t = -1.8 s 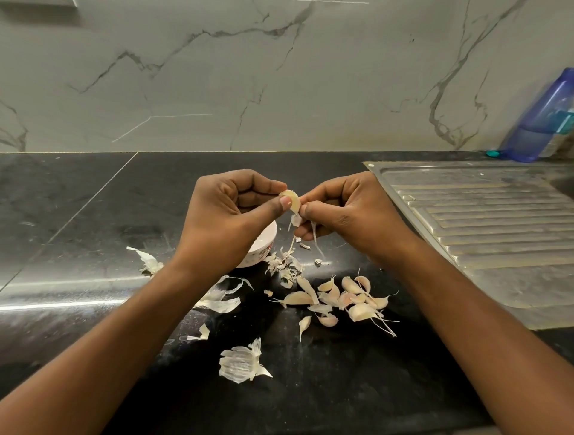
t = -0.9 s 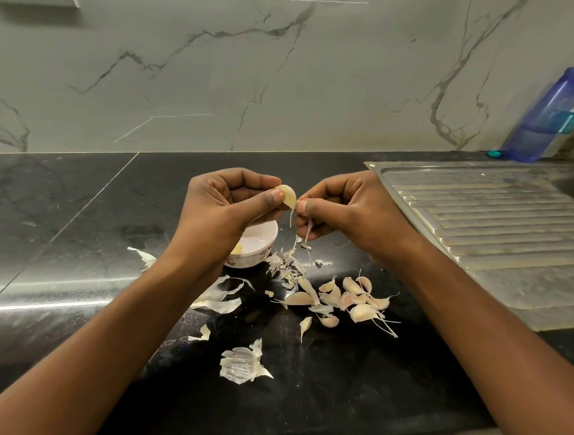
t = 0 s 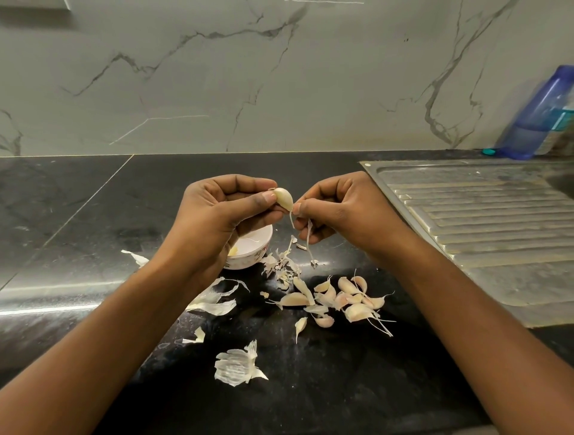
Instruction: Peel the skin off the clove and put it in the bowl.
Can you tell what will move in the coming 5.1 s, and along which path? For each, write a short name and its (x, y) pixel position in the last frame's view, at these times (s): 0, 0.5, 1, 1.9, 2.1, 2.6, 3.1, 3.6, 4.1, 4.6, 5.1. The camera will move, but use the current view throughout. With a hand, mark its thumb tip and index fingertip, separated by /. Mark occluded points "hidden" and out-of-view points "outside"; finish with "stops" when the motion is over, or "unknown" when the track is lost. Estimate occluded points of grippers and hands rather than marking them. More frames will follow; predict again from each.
pale yellow garlic clove: (283, 198) (279, 190) (279, 195) (274, 193) (277, 202) (280, 215) (280, 215) (279, 213) (285, 208) (278, 189) (281, 204)
left hand: (270, 201)/(273, 188) (262, 195)/(269, 183) (267, 195)/(268, 186) (262, 193)/(262, 184) (268, 200)/(266, 192) (277, 209)/(275, 202) (275, 209)/(274, 200) (274, 207)/(272, 199) (286, 225)/(284, 197) (272, 202)/(278, 182) (286, 220)/(282, 195)
right hand: (300, 210)/(300, 217) (298, 220)/(297, 229) (309, 217)/(299, 211) (300, 232)/(305, 230) (305, 232)/(302, 223) (293, 219)/(292, 222) (296, 216)/(294, 222) (296, 216)/(294, 220) (297, 215)/(297, 216) (308, 202)/(311, 208) (306, 207)/(300, 206)

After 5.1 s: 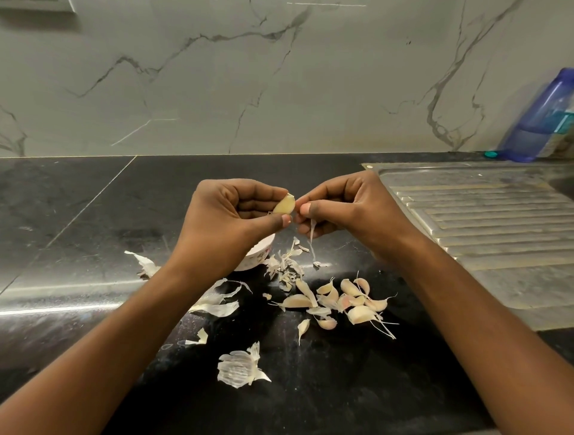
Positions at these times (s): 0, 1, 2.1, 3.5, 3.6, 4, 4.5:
pale yellow garlic clove: (284, 205) (286, 201) (283, 191) (289, 213) stops
left hand: (289, 222)/(285, 197) (287, 216)/(282, 194) (275, 199)/(284, 180) (288, 223)/(300, 190) stops
right hand: (309, 209)/(303, 208) (303, 205)/(300, 205) (311, 208)/(306, 202) (303, 214)/(300, 220) stops

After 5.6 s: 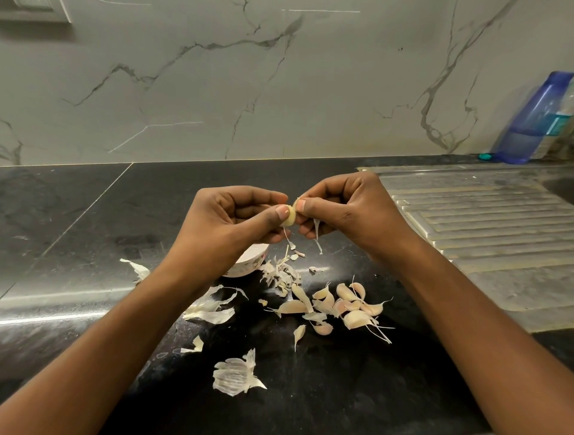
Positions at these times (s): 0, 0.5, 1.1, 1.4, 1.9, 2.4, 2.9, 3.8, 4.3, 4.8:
left hand: (279, 217)/(282, 202) (271, 214)/(277, 199) (273, 216)/(279, 205) (274, 218)/(280, 206) (270, 211)/(281, 202) (275, 219)/(276, 209) (274, 218)/(275, 202) (273, 216)/(279, 204) (271, 214)/(279, 204) (270, 206)/(278, 197)
right hand: (305, 206)/(301, 209) (306, 206)/(304, 207) (299, 215)/(296, 211) (299, 220)/(295, 217) (298, 209)/(294, 208) (300, 204)/(295, 206) (305, 214)/(302, 205) (297, 214)/(295, 208) (303, 213)/(296, 206) (305, 208)/(300, 206)

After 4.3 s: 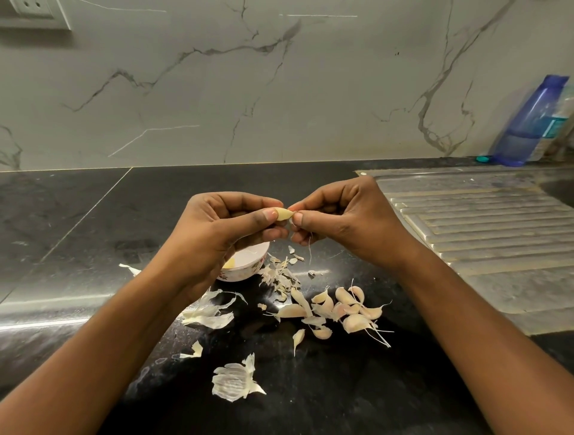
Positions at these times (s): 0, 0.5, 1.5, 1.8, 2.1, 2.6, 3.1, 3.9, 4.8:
pale yellow garlic clove: (283, 214) (285, 209) (281, 210) (277, 212) (274, 214) (276, 221) (277, 224) (276, 231) (279, 232)
left hand: (269, 219)/(277, 208) (269, 211)/(276, 201) (276, 228)/(279, 196) (274, 227)/(275, 201) (272, 226)/(274, 202) (277, 228)/(277, 204) (280, 234)/(275, 201) (280, 239)/(281, 222) (283, 245)/(279, 225)
right hand: (302, 217)/(294, 210) (304, 212)/(299, 211) (309, 203)/(304, 203) (316, 197)/(309, 198) (312, 215)/(310, 210) (303, 232)/(300, 222) (292, 232)/(291, 222) (293, 229)/(291, 227) (287, 236)/(287, 232)

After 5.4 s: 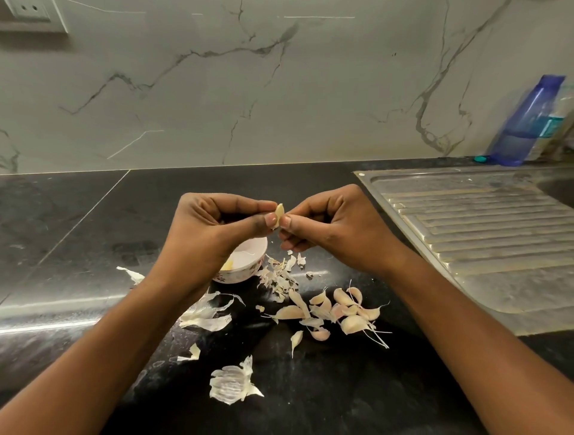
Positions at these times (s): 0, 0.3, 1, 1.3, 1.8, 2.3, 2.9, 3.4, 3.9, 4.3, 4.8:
pale yellow garlic clove: (279, 215) (281, 222) (269, 213) (249, 223) (242, 246) (240, 258) hidden hidden hidden hidden hidden
garlic clove with pinkish papery skin: (290, 313) (290, 313) (290, 313) (290, 313) (290, 313) (290, 313) (296, 310) (290, 270) (290, 228) (286, 227) (284, 219)
left hand: (269, 222)/(271, 208) (276, 228)/(277, 213) (260, 222)/(267, 200) (249, 226)/(254, 212) (243, 245)/(245, 236) (255, 225)/(257, 220) (303, 313)/(301, 309) (295, 275)/(294, 272) (283, 230)/(289, 227) (278, 229)/(285, 229) (272, 223)/(282, 217)
right hand: (291, 222)/(286, 224) (293, 226)/(289, 230) (299, 216)/(299, 225) (298, 233)/(295, 227) (300, 236)/(297, 252) (300, 259)/(295, 248) (296, 259)/(295, 256) (303, 251)/(298, 248) (302, 230)/(297, 226) (298, 225)/(296, 226) (296, 226)/(290, 225)

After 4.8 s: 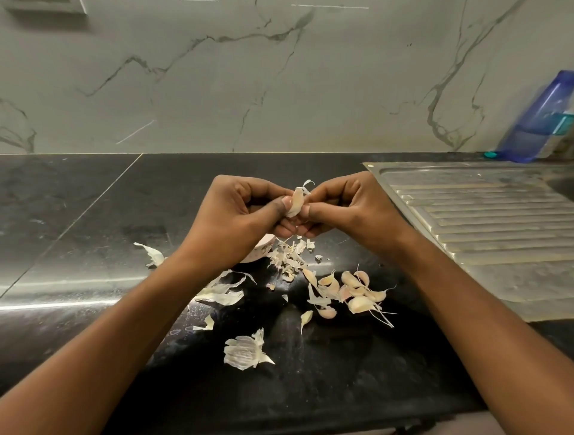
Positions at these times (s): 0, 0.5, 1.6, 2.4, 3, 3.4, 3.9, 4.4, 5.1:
left hand: (286, 204)/(295, 199) (285, 208)/(293, 200) (285, 208)/(295, 203) (292, 211)/(295, 200) (294, 214)/(295, 204) (287, 208)/(292, 202) (293, 212)/(291, 199) (293, 217)/(295, 203) (285, 205)/(292, 196)
right hand: (308, 210)/(302, 208) (308, 212)/(302, 211) (309, 206)/(300, 208) (308, 204)/(303, 207) (309, 203)/(304, 206) (314, 195)/(311, 201) (309, 213)/(306, 207) (307, 208)/(301, 209) (317, 194)/(316, 199)

